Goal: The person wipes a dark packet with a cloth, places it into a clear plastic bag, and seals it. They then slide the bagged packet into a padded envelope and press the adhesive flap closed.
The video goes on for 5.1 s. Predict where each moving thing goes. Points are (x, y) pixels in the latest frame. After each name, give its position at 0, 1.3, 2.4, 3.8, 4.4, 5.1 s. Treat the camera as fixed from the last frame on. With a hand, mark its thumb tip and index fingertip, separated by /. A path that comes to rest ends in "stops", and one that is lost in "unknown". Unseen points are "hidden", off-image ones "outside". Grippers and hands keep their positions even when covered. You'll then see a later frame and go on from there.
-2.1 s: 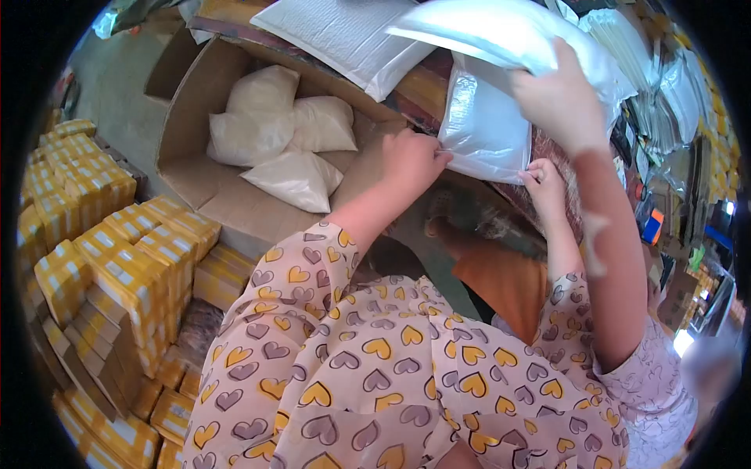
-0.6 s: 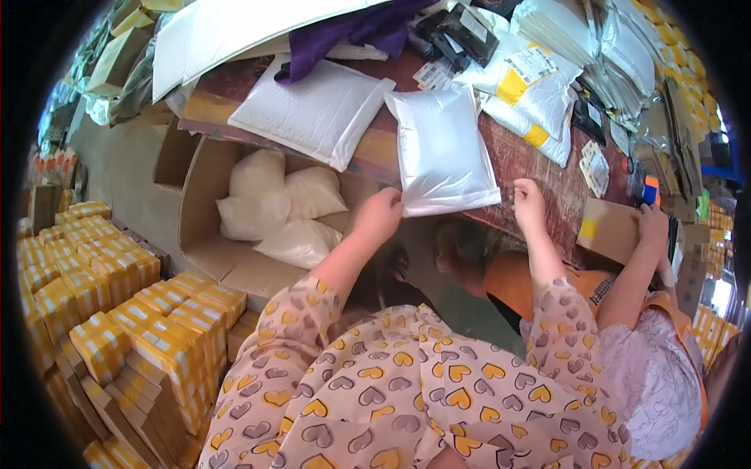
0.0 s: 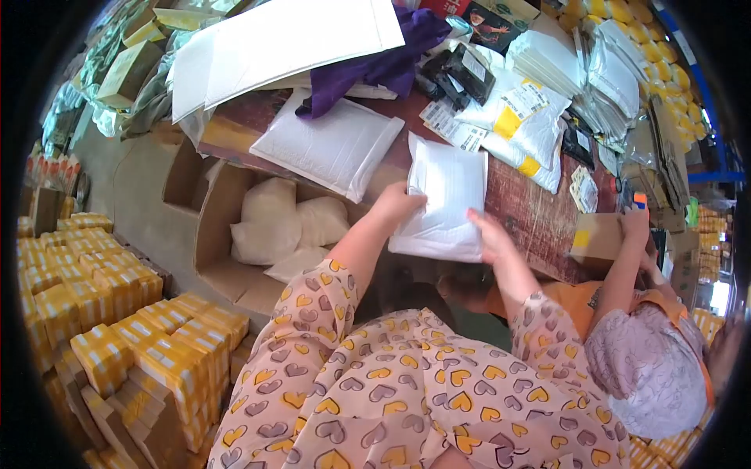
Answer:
filled white padded envelope: (444, 199) (547, 131) stops
dark packet with white label: (578, 143) (581, 136) (584, 143) (319, 257) (484, 185) (378, 191)
purple cloth: (375, 64) (375, 64) (375, 64) outside (425, 200) (497, 269)
left hand: (425, 198)/(422, 194) (316, 130)/(282, 134) (449, 158)/(442, 139) (258, 248)/(325, 200) (451, 222)/(456, 201) (362, 205)/(364, 178)
right hand: (468, 210)/(460, 210) (584, 138)/(574, 149) (597, 184)/(586, 166) unknown

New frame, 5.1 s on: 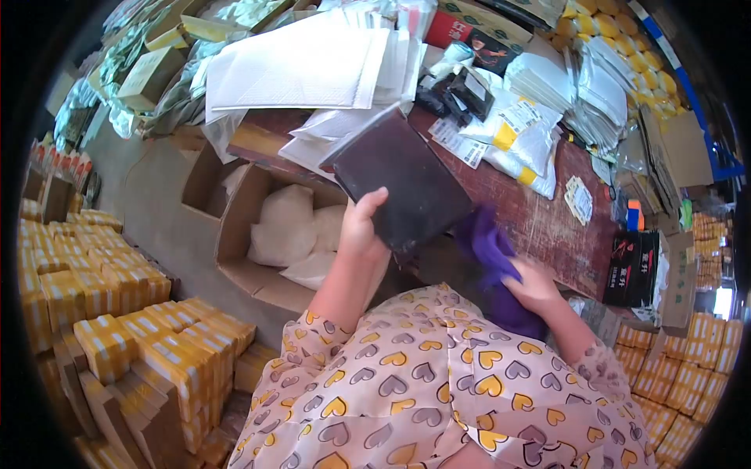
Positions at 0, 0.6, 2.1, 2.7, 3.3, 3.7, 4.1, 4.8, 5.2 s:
dark packet with white label: (399, 182) (464, 146) (432, 301) (361, 205) (353, 159) (420, 168) (482, 262) (424, 277) (435, 264)
purple cloth: (499, 267) (516, 149) (361, 158) (459, 163) (560, 222) (503, 118) (442, 133) (489, 227) (560, 172)
left hand: (385, 194)/(385, 175) (472, 172)/(450, 141) (421, 260)/(421, 238) (355, 214)/(355, 187) (330, 171)/(330, 146) (398, 169)/(388, 143) (436, 225)/(487, 234) (406, 281)/(418, 249) (408, 290)/(419, 244)
right hand: (507, 278)/(507, 258) (521, 145)/(542, 104) (383, 227)/(395, 183) (435, 234)/(448, 181) (577, 221)/(569, 198) (507, 129)/(510, 109) (488, 148)/(446, 156) (486, 207)/(476, 195) (578, 184)/(553, 132)

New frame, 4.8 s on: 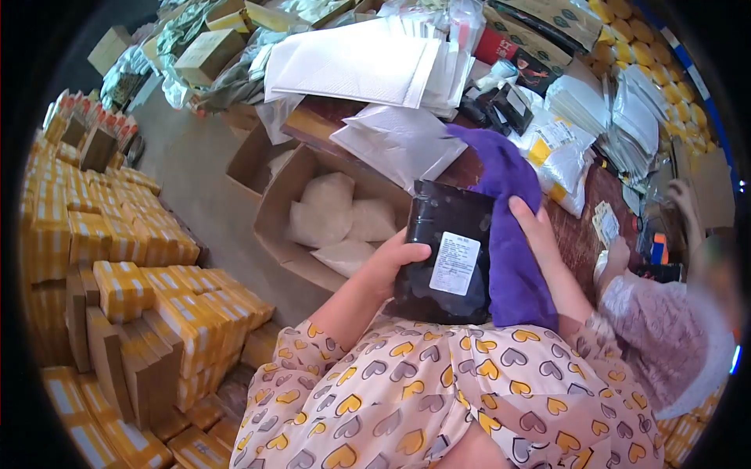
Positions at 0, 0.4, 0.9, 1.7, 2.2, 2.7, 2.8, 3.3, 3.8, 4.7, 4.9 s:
dark packet with white label: (447, 252) (458, 238) (451, 248) (426, 160) (329, 205) (329, 222) (325, 224) (327, 239) (354, 200) (490, 231) (484, 216)
purple cloth: (512, 217) (572, 158) (438, 151) (430, 159) (461, 237) (456, 41) (412, 16) (406, 29) (405, 37) stops
left hand: (430, 249)/(445, 229) (431, 255)/(447, 221) (419, 228)/(440, 230) (399, 160)/(419, 142) (273, 217)/(299, 193) (291, 239)/(310, 219) (290, 245)/(307, 222) (298, 256)/(310, 239) (331, 215)/(346, 202) (480, 260)/(471, 246) (478, 245)/(465, 238)
right hand: (511, 200)/(504, 192) (585, 169)/(569, 130) (456, 194)/(456, 163) (466, 211)/(452, 183) (483, 235)/(463, 209) outside outside (391, 15)/outside (400, 116)/(391, 89) (504, 223)/(507, 228) (498, 208)/(509, 205)

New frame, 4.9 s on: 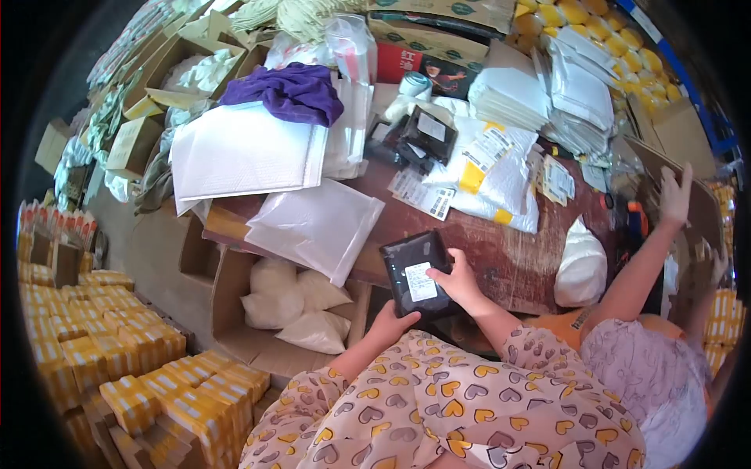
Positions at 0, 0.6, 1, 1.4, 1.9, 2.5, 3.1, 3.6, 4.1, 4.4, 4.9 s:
dark packet with white label: (420, 277) (412, 264) (412, 264) (412, 264) (412, 264) (412, 264) (422, 263) (460, 249) (445, 263) stops
clear plastic zip bag: hidden hidden hidden hidden (489, 184) (392, 339) (456, 345) (472, 333) (459, 336) (477, 351) (419, 348)
left hand: (418, 314)/(406, 304) (357, 305)/(358, 301) (259, 324)/(284, 285) (311, 314)/(315, 301) (308, 324)/(306, 299) (382, 359)/(384, 338) (410, 318)/(418, 291) (448, 299)/(465, 279) (417, 309)/(424, 295) (409, 291)/(402, 285) (422, 359)/(423, 347)
right hand: (431, 268)/(445, 257) (386, 49)/(386, 45) (356, 23)/(373, 13) outside (519, 137)/(517, 130) (356, 305)/(357, 300) (442, 308)/(441, 268) (471, 292)/(479, 270) (455, 303)/(452, 301) (473, 324)/(469, 329) (412, 325)/(406, 324)

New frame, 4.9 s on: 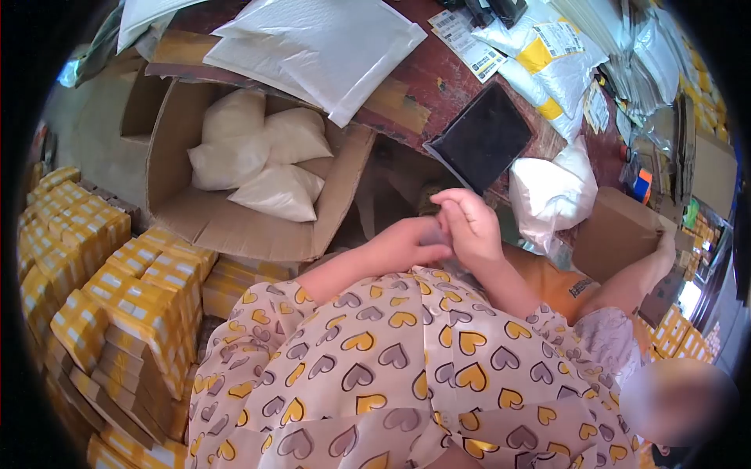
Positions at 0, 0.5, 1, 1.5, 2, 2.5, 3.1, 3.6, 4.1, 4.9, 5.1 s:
clear plastic zip bag: (446, 237) (378, 216) (407, 195) (397, 182) (430, 170) (423, 218) (467, 189) (470, 216) (412, 159) (392, 178) (370, 181)
left hand: (444, 253)/(445, 236) (359, 187)/(356, 186) (337, 190)/(346, 190) (319, 166)/(363, 174) (268, 235)/(384, 153) (384, 282)/(424, 187) (344, 205)/(319, 149) (341, 191)/(345, 156) (398, 211)/(384, 206) (348, 223)/(353, 221) (332, 223)/(339, 225)
right hand: (448, 204)/(438, 200) (432, 245)/(431, 230) (492, 175)/(491, 179) (384, 214)/(391, 199) (467, 157)/(455, 144) (351, 232)/(350, 226) (436, 216)/(424, 189) (436, 259)/(437, 252) (461, 196)/(460, 193) (356, 199)/(353, 202) (342, 225)/(346, 218)

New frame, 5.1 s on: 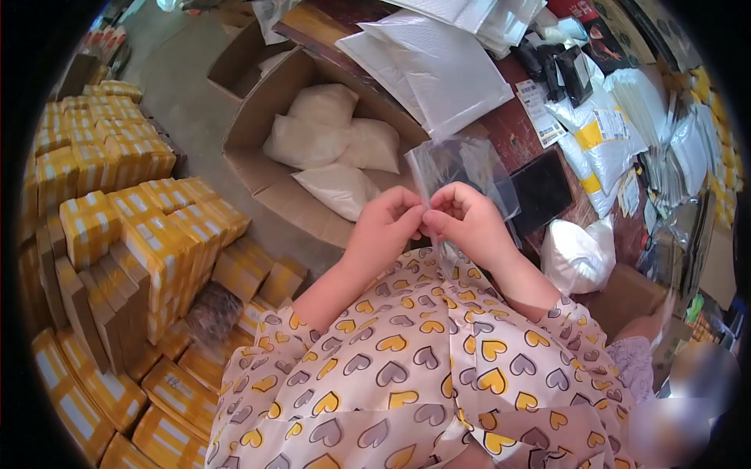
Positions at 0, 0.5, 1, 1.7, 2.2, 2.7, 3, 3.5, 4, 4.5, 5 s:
dark packet with white label: (537, 192) (537, 192) (537, 192) (537, 192) (537, 192) (537, 192) (537, 192) (537, 192) (533, 195) (558, 228) (557, 260)
clear plastic zip bag: (461, 185) (459, 195) (463, 202) (469, 227) (471, 226) (468, 222) (485, 211) (427, 187) (418, 198) (518, 173) (582, 198)
left hand: (422, 208)/(424, 212) (422, 202)/(424, 206) (428, 198)/(431, 206) (448, 207)/(443, 216) (454, 208)/(449, 216) (459, 219)/(448, 227) (443, 206)/(432, 216) (381, 187)/(385, 171) (384, 183)/(395, 168) (503, 120)/(517, 100) (579, 191)/(582, 181)
right hand: (429, 211)/(431, 209) (436, 199)/(438, 200) (449, 204)/(445, 214) (468, 212)/(462, 220) (463, 213)/(462, 223) (466, 205)/(460, 217) (467, 203)/(470, 216) (483, 207)/(489, 205) (540, 215)/(523, 215) (556, 259)/(552, 244) (551, 299)/(549, 278)

